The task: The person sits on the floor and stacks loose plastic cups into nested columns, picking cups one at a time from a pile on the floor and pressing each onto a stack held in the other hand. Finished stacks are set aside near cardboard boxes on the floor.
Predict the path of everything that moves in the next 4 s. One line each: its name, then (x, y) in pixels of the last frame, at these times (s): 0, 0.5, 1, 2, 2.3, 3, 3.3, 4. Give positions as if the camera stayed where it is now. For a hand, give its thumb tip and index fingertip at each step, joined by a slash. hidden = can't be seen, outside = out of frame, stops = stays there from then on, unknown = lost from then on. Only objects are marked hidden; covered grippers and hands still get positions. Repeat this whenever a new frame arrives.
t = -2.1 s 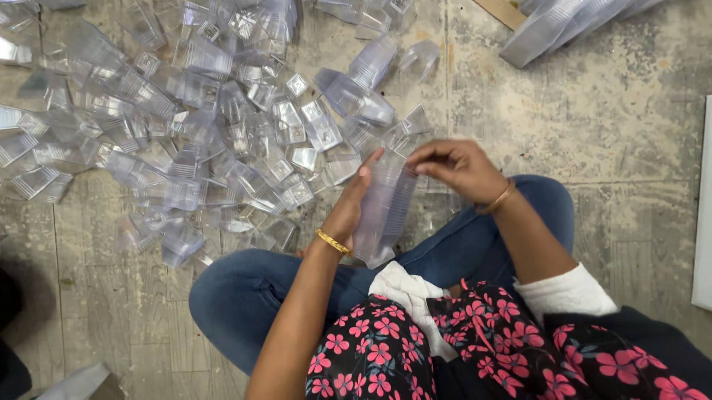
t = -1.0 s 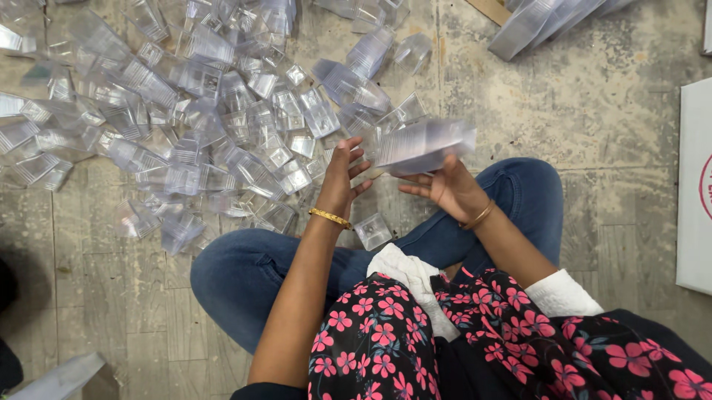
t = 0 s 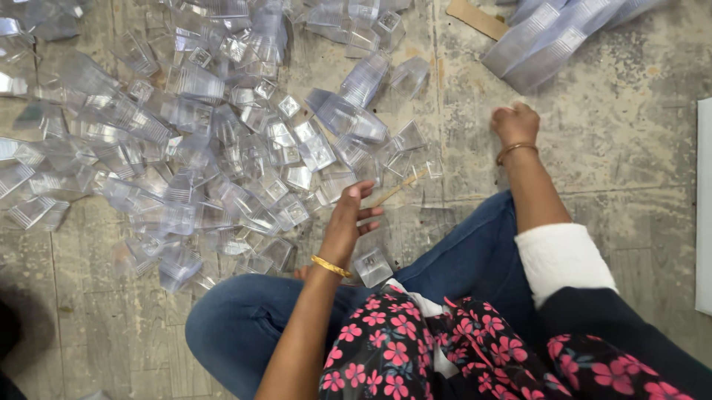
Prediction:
stack of clear plastic cups: hidden hidden hidden (382, 200) (386, 199) (326, 194) (349, 193) (358, 198)
left hand: (352, 190)/(369, 184) (352, 186)/(364, 179) (326, 185)/(328, 172) (388, 215)/(368, 183) (385, 221)/(366, 183) (334, 192)/(316, 176) (362, 201)/(340, 177) (376, 209)/(355, 182)
right hand: (495, 101)/(500, 103) (350, 98)/(355, 55) (399, 173)/(394, 161) (405, 204)/(403, 199) (412, 200)/(411, 195) (373, 188)/(370, 180) (378, 205)/(367, 197) (434, 223)/(445, 216)

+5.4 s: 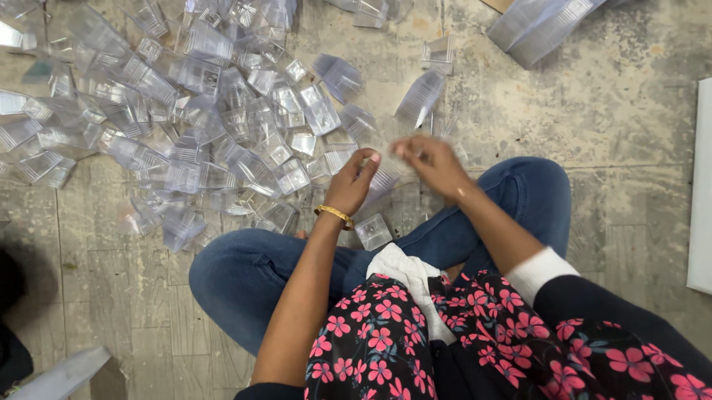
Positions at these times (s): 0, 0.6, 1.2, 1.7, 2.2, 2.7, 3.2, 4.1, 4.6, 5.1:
stack of clear plastic cups: (375, 184) (372, 181) (387, 202) (385, 198) (375, 192) (384, 191) (379, 194) (372, 185) (373, 193) (373, 177)
small bunch of nested clear cups: (424, 93) (424, 93) (424, 93) (424, 93) (424, 93) (424, 93) (424, 93) (441, 112) (449, 129) (368, 142)
clear plastic cup: hidden hidden (427, 113) (427, 113) (428, 107) (398, 166) hidden hidden hidden hidden
left hand: (376, 157)/(374, 154) (370, 153)/(364, 155) (393, 172)/(393, 155) (395, 173)/(386, 157) (376, 158)/(371, 155) (383, 164)/(381, 152) (371, 156)/(382, 150) (361, 145)/(373, 148) (373, 154)/(382, 154) (356, 146)/(361, 117)
right hand: (404, 155)/(398, 150) (455, 113)/(453, 107) (413, 164)/(407, 154) (446, 142)/(444, 140) (432, 122)/(427, 109) (411, 163)/(403, 159) (422, 158)/(417, 153) (457, 105)/(458, 101) (464, 120)/(460, 111) (426, 154)/(427, 138)

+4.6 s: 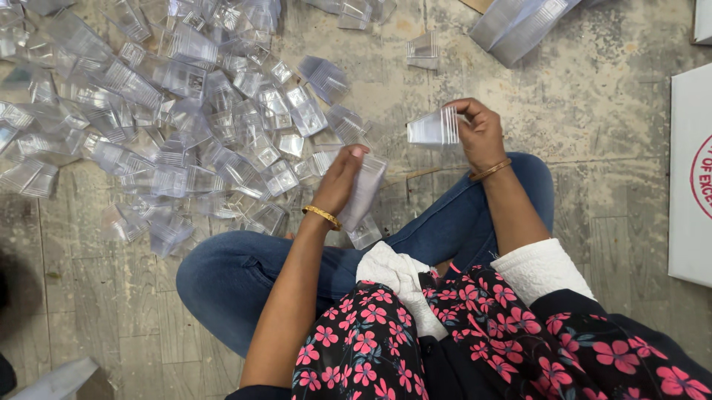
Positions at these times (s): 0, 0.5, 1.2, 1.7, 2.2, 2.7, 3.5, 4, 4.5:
stack of clear plastic cups: (362, 192) (361, 178) (365, 172) (389, 220) (389, 240) (320, 195) (362, 215) (358, 212) (372, 219)
small bunch of nested clear cups: (434, 127) (353, 140) (354, 142) (436, 150) hidden hidden hidden hidden hidden
clear plastic cup: (364, 232) (364, 232) (364, 232) (362, 232) (361, 232) (359, 232) (400, 138) hidden hidden
left hand: (360, 154)/(370, 153) (342, 145)/(347, 117) (369, 171)/(335, 117) (387, 177)/(391, 152) (385, 200)/(402, 171) (282, 160)/(314, 139) (354, 169)/(366, 157) (340, 161)/(360, 157) (348, 180)/(382, 155)
right hand: (449, 118)/(445, 110) (412, 152)/(413, 137) (384, 204)/(390, 168) (443, 152)/(461, 132) (440, 199)/(432, 193) (369, 245)/(363, 239) (401, 142)/(411, 141) (384, 215)/(366, 173) (423, 188)/(428, 136)

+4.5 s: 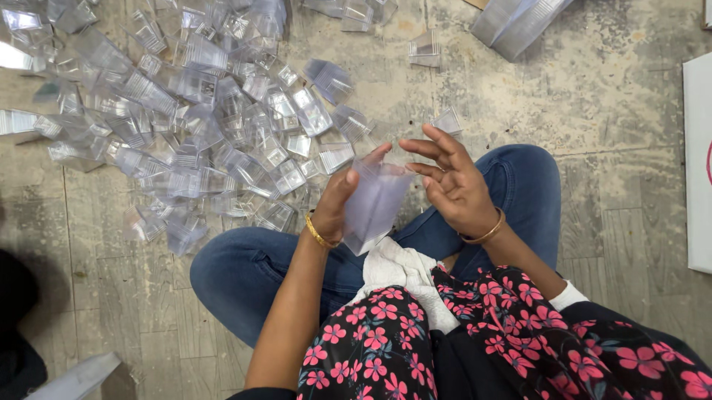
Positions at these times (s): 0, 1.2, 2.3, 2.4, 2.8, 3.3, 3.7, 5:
stack of clear plastic cups: (374, 206) (493, 73) outside stops
small bunch of nested clear cups: (424, 50) (424, 50) (425, 47) (425, 49) (427, 57) (429, 63) hidden hidden
left hand: (352, 173)/(386, 150) (355, 164)/(369, 159) (348, 121)/(356, 100) (331, 1)/outside unknown
right hand: (427, 180)/(430, 129) (477, 87)/(506, 69) (441, 34)/(437, 45) (442, 41)/(439, 51) (448, 59)/(445, 62) (455, 57)/(487, 33) (454, 52)/(490, 26) (438, 67)/(472, 41)

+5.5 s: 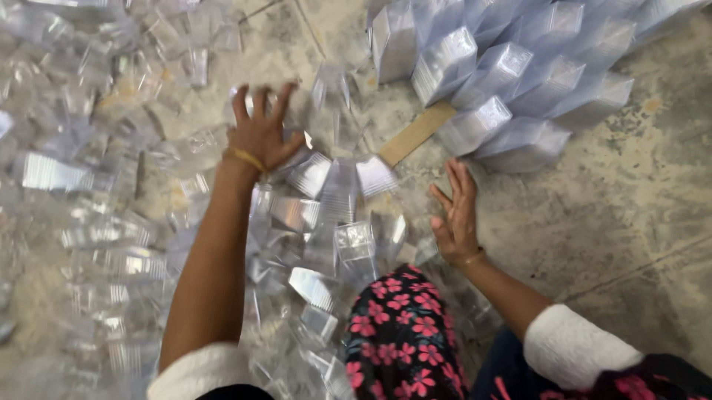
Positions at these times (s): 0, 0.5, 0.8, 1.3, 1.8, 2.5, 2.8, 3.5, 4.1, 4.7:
short stack of clear plastic cups: hidden hidden hidden hidden hidden hidden hidden (381, 393) outside outside
right hand: (433, 220)/(461, 166) (438, 211)/(463, 157) (434, 198)/(456, 150) (464, 224)/(465, 201) (463, 251)/(479, 216) (381, 281)/(365, 267) (348, 253)/(328, 235) (412, 362)/(399, 358) outside outside

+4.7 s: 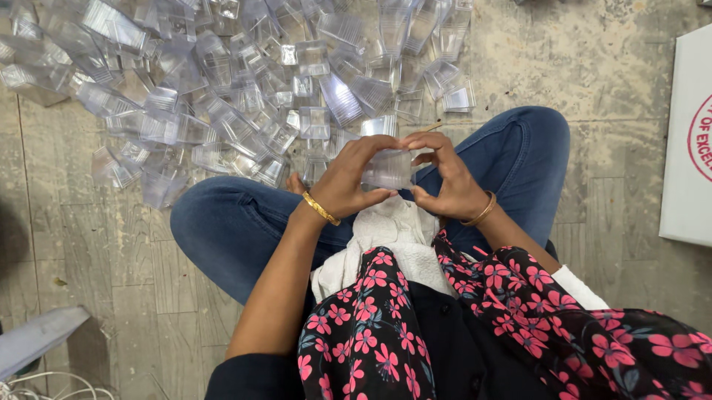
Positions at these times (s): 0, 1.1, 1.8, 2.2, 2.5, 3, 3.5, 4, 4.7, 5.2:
short stack of clear plastic cups: (388, 169) (343, 120) (343, 118) (341, 116) (342, 128) (358, 159) (366, 173) (363, 172) (360, 153) (353, 149)
clear plastic cup: hidden (376, 176) (376, 176) (376, 173) (397, 156) (396, 126) (390, 126) (394, 124) (393, 128) (391, 130)
left hand: (391, 196)/(397, 143) (361, 138)/(335, 91) (360, 132)/(334, 88) (358, 129)/(329, 86) (334, 116)/(331, 90) (370, 147)/(370, 122) (374, 149)/(384, 140) (362, 139)/(385, 147) (374, 152)/(364, 126) (369, 151)/(358, 124)
right hand: (415, 190)/(412, 145) (379, 192)/(369, 163) (381, 163)/(382, 160) (383, 161)/(383, 160) (407, 144)/(407, 137) (413, 120)/(415, 113) (408, 123)/(410, 115) (414, 118)/(413, 110) (402, 142)/(402, 101) (398, 157)/(403, 106)

